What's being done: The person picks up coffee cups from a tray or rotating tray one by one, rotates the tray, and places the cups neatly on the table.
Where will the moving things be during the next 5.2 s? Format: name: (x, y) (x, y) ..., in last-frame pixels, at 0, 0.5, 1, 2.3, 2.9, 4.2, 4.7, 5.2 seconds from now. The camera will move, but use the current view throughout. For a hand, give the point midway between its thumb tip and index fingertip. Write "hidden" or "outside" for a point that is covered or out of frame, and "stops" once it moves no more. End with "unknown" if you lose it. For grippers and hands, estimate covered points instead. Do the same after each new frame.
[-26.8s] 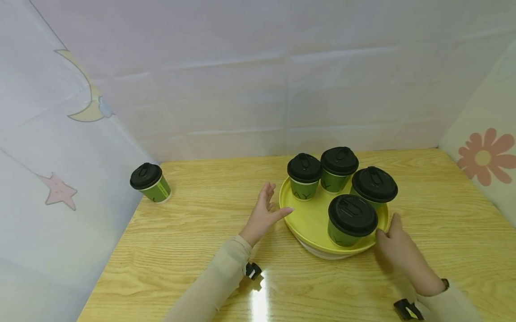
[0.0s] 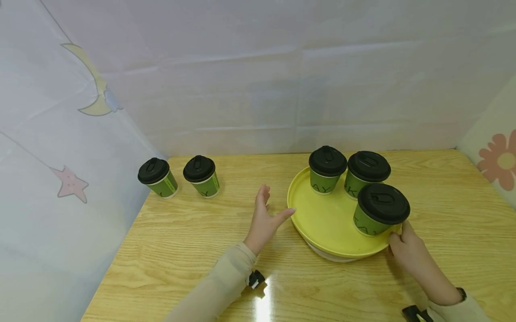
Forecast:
green coffee cup with black lid: (327, 169) (327, 169) (327, 169) (327, 169) (327, 169) (312, 180) stops
left hand: (283, 195) (287, 195) (290, 194) (298, 193) (301, 193) (309, 184) (313, 183) (315, 181)

